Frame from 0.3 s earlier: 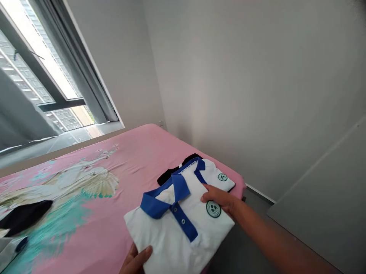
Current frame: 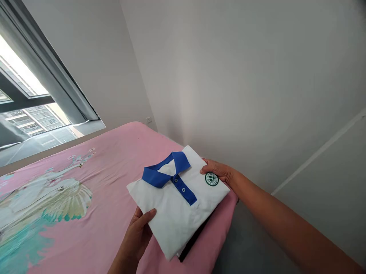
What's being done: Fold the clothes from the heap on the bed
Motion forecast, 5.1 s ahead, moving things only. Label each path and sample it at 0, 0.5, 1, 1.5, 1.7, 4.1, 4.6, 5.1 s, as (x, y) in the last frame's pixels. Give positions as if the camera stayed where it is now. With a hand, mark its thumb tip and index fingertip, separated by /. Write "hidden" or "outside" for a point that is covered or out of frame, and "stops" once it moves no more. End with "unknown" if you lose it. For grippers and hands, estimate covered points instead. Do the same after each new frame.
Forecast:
left hand: (157, 208)/(152, 195) (171, 203)/(165, 196) (182, 225)/(171, 215) (179, 235)/(163, 225) (172, 239)/(176, 226) unknown
right hand: (202, 174)/(192, 164) (200, 172)/(199, 171) (200, 174)/(204, 178) (206, 176)/(210, 178) (203, 183)/(201, 179) unknown

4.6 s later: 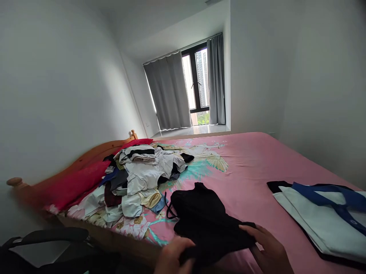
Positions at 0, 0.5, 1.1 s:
black drawstring shorts: (207, 221) (229, 223) (228, 216)
left hand: (188, 257)/(192, 247) outside (189, 239)/(192, 232)
right hand: (253, 242)/(241, 230) (270, 200)/(275, 189) (206, 235)/(204, 227)

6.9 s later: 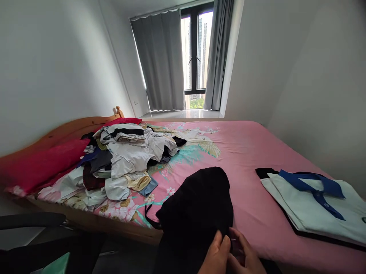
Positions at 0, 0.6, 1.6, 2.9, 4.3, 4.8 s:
black drawstring shorts: (197, 209) (197, 214) (197, 209) (204, 223) (223, 223) (224, 234)
left hand: (232, 241)/(226, 233) (166, 246)/(160, 242) (209, 216)/(212, 213) (174, 263)/(178, 248) (161, 233)/(171, 224) (150, 229)/(149, 219)
right hand: (230, 242)/(230, 225) (235, 245)/(228, 224) (223, 233)/(218, 225) (243, 236)/(239, 228) (281, 222)/(272, 230) (329, 229)/(307, 217)

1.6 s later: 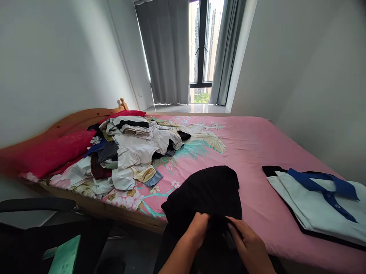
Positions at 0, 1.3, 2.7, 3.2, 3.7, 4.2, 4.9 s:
black drawstring shorts: (203, 202) (210, 215) (233, 218) (240, 229) (263, 253) (226, 142) (209, 190)
left hand: (216, 209)/(219, 207) (180, 252)/(184, 237) (170, 224)/(180, 215) (162, 219)/(159, 209) (165, 205)/(164, 190) (182, 149)/(181, 141) (188, 233)/(185, 233)
right hand: (229, 226)/(224, 218) (251, 231)/(245, 222) (297, 220)/(286, 228) (363, 232)/(333, 217) (322, 198)/(304, 184) (303, 132)/(292, 125) (261, 223)/(261, 227)

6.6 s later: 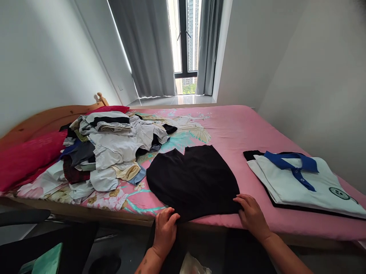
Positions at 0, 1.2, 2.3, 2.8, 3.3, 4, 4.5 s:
black drawstring shorts: (193, 182) (206, 200) hidden (150, 270) (170, 265) (186, 260) (192, 252)
left hand: (170, 223)/(179, 217) (155, 183)/(161, 183) unknown
right hand: (243, 208)/(234, 200) (252, 176)/(248, 176) unknown

